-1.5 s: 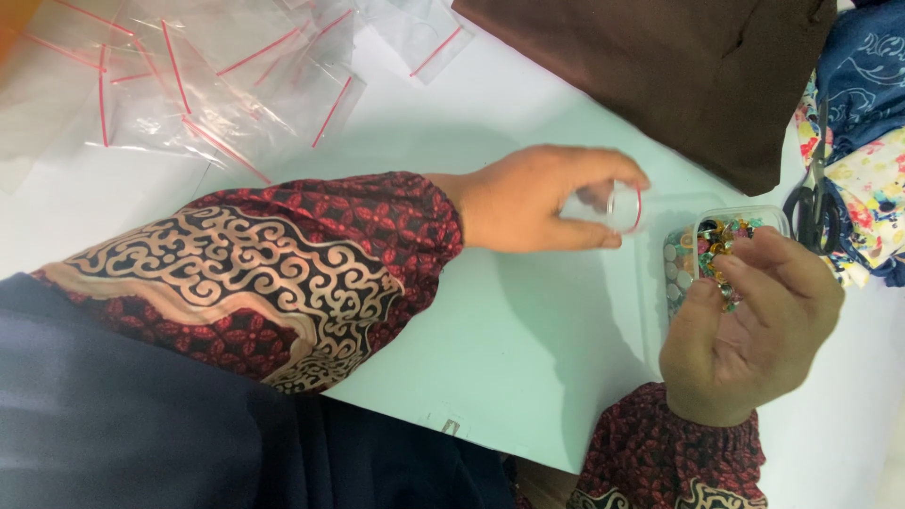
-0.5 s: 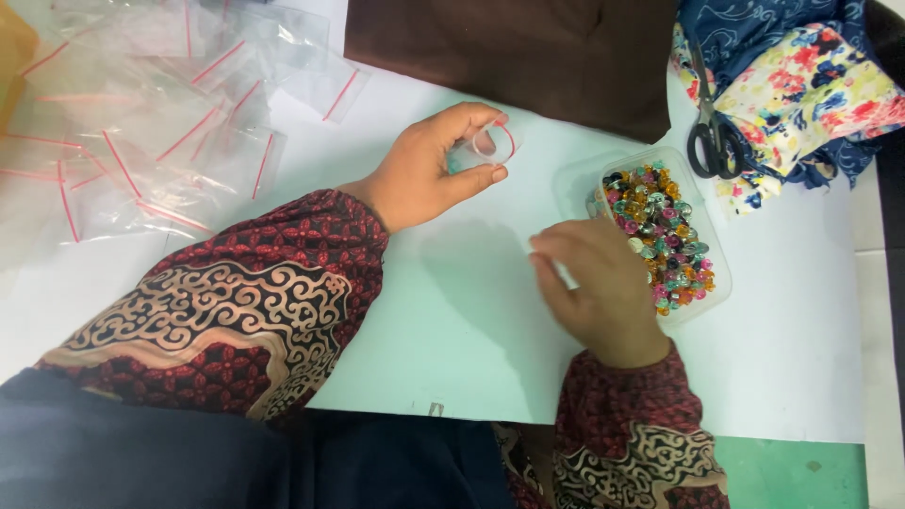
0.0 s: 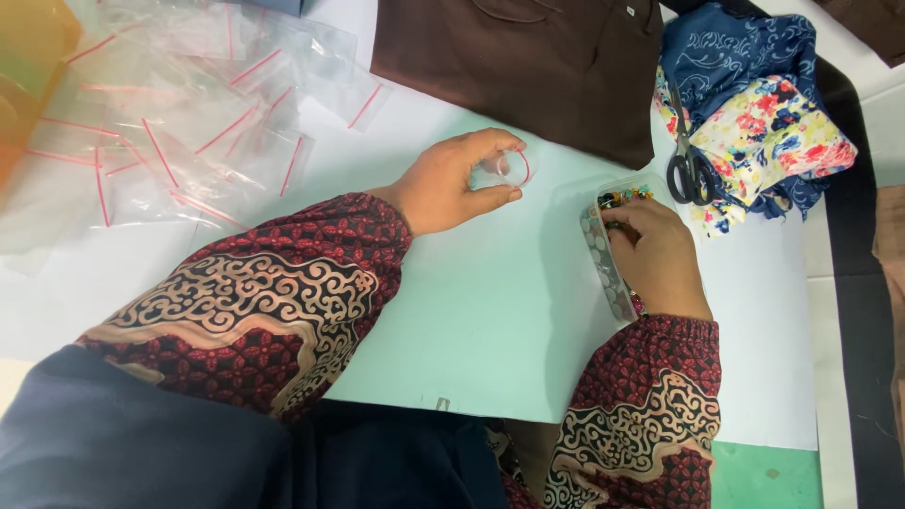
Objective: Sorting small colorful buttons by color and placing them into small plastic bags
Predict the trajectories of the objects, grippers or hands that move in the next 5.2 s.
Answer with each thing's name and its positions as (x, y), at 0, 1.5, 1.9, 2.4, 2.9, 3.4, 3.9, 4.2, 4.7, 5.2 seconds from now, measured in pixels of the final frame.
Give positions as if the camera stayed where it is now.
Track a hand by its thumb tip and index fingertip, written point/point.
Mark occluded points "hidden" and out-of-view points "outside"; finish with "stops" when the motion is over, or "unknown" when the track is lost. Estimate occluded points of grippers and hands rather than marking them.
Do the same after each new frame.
small clear zip bag with teal buttons: (502, 168) (519, 186) (528, 185) (541, 164) (542, 156) (541, 149) stops
left hand: (513, 195)/(517, 150) (512, 205)/(520, 172) (506, 193)/(511, 183) (506, 182)/(510, 164) (505, 183)/(510, 161) (508, 179)/(516, 158) stops
right hand: (616, 228)/(603, 213) (547, 185)/(554, 182) (555, 182)/(591, 147) (521, 195)/(521, 186) (509, 201)/(516, 187) (512, 197)/(520, 174) (514, 195)/(521, 171) stops

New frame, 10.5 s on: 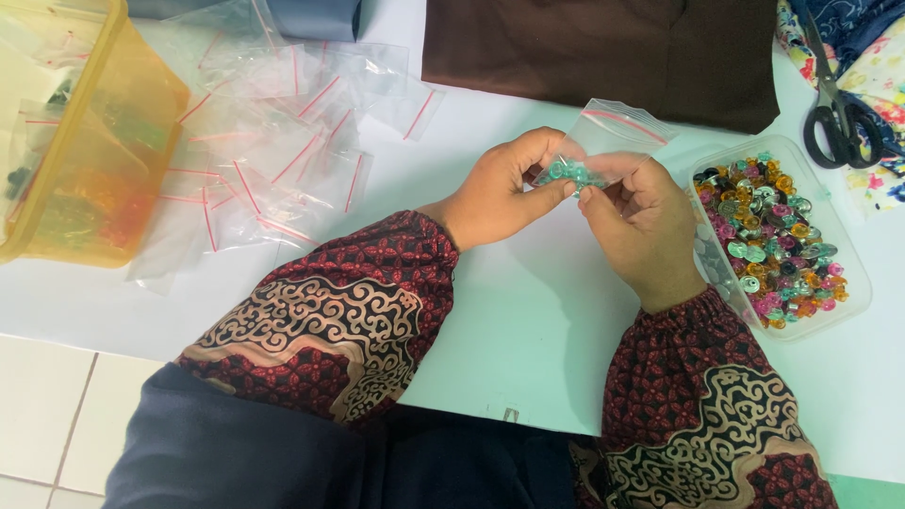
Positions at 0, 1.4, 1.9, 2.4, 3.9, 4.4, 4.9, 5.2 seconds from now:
left hand: (572, 185)/(580, 158) (568, 177)/(578, 159) (568, 183)/(573, 169) (573, 179)/(577, 165) (564, 182)/(578, 159) (563, 188)/(576, 158) (567, 173)/(575, 149) (554, 164)/(569, 150)
right hand: (589, 191)/(593, 169) (586, 189)/(590, 171) (582, 189)/(585, 172) (587, 188)/(592, 171) (583, 195)/(612, 176) (583, 195)/(602, 157) (599, 174)/(616, 145) (603, 172)/(622, 141)

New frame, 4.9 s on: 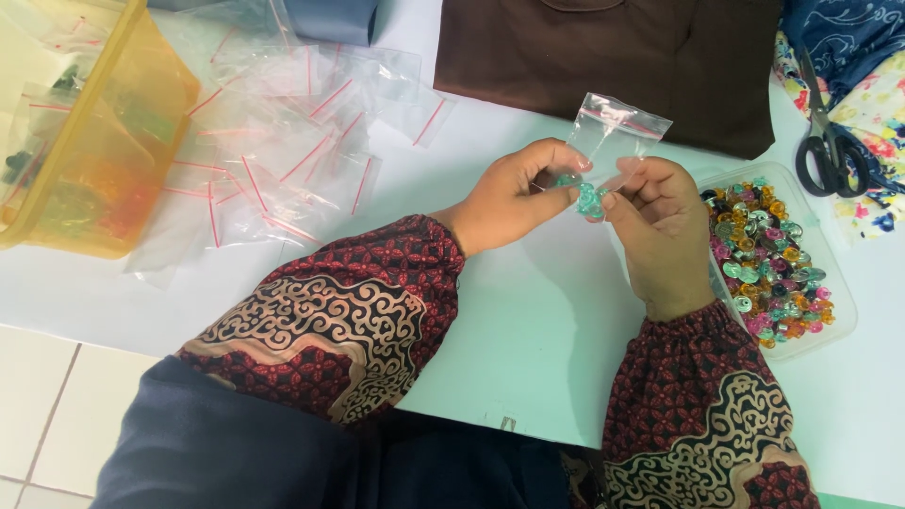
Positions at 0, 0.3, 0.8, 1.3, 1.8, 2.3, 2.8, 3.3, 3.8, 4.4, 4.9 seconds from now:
small clear zip bag with teal buttons: (608, 156) (610, 156) (603, 155) (599, 153) (574, 173) (542, 226) (433, 311) (52, 161) outside hidden hidden
left hand: (575, 190)/(583, 168) (563, 181)/(578, 168) (572, 193)/(579, 168) (561, 204)/(578, 162) (547, 202)/(556, 192) (507, 238)/(512, 239) (361, 334)/(368, 338) outside (122, 422)/(90, 383) (438, 393)/(465, 335) (722, 260)/(732, 196)
right hand: (605, 193)/(623, 166) (609, 191)/(629, 163) (606, 200)/(625, 165) (592, 210)/(616, 160) (575, 224)/(586, 188) (549, 251)/(548, 257) (445, 312)/(440, 309) (13, 132)/(1, 116) (250, 336)/(238, 313) (711, 250)/(716, 236) (834, 216)/(827, 197)

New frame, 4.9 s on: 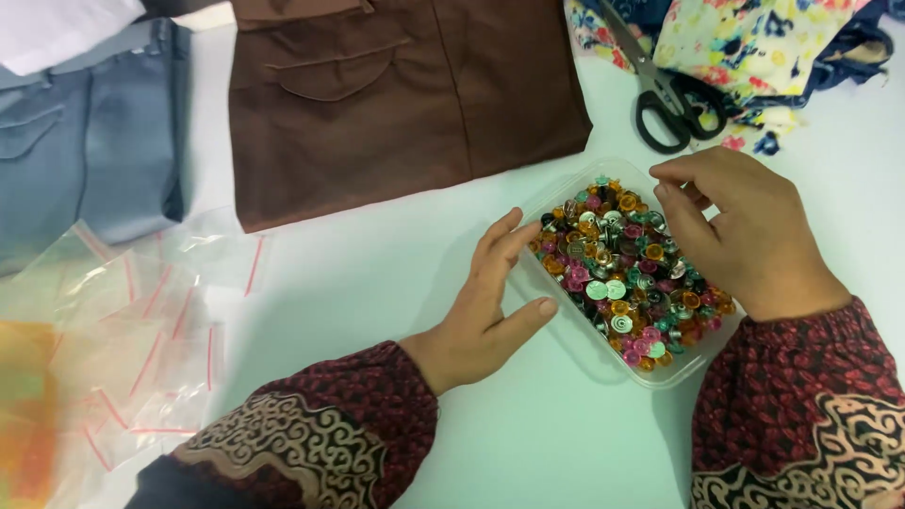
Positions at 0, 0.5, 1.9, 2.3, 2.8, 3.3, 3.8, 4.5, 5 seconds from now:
left hand: (549, 301)/(539, 225) (540, 323)/(544, 241) (541, 341)/(568, 303) (544, 329)/(565, 294) unknown
right hand: (665, 192)/(655, 170) (652, 222)/(636, 212) (685, 338)/(645, 342) (651, 315)/(594, 295) (632, 302)/(612, 292) (633, 314)/(641, 331) (643, 271)/(641, 280) (647, 260)/(657, 283) (647, 261)/(643, 273)

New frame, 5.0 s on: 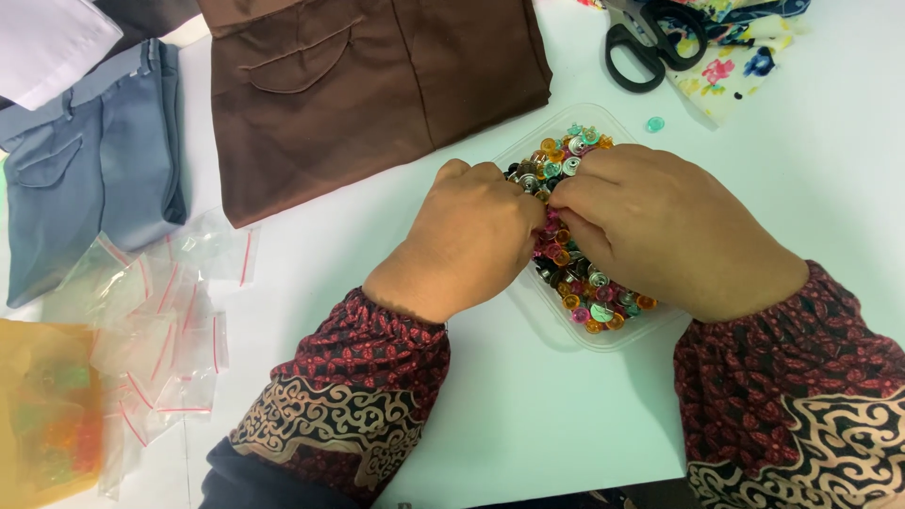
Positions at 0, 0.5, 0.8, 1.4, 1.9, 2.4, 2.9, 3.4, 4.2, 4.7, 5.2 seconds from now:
small pink button: hidden hidden hidden (438, 359) (438, 359) (438, 359) (438, 359) (404, 382) hidden hidden (397, 388)
small pink button: hidden hidden hidden hidden hidden hidden (388, 329) (402, 341) stops
left hand: (523, 225)/(508, 246) (460, 244)/(488, 255) (391, 316)/(399, 325) (466, 267)/(469, 265) (525, 223)/(529, 210) (514, 212)/(512, 221) (392, 331)/(391, 325) (411, 358)/(402, 328) (531, 230)/(527, 228) (532, 224)/(529, 224) (398, 326)/(396, 318)
right hand: (575, 207)/(576, 221) (526, 240)/(533, 247) (449, 370)/(456, 384) (581, 236)/(559, 216) (554, 259)/(573, 261) (560, 253)/(575, 263) (445, 386)/(431, 374) (434, 372)/(408, 365) (557, 213)/(562, 216) (557, 215)/(571, 222) (461, 346)/(435, 347)

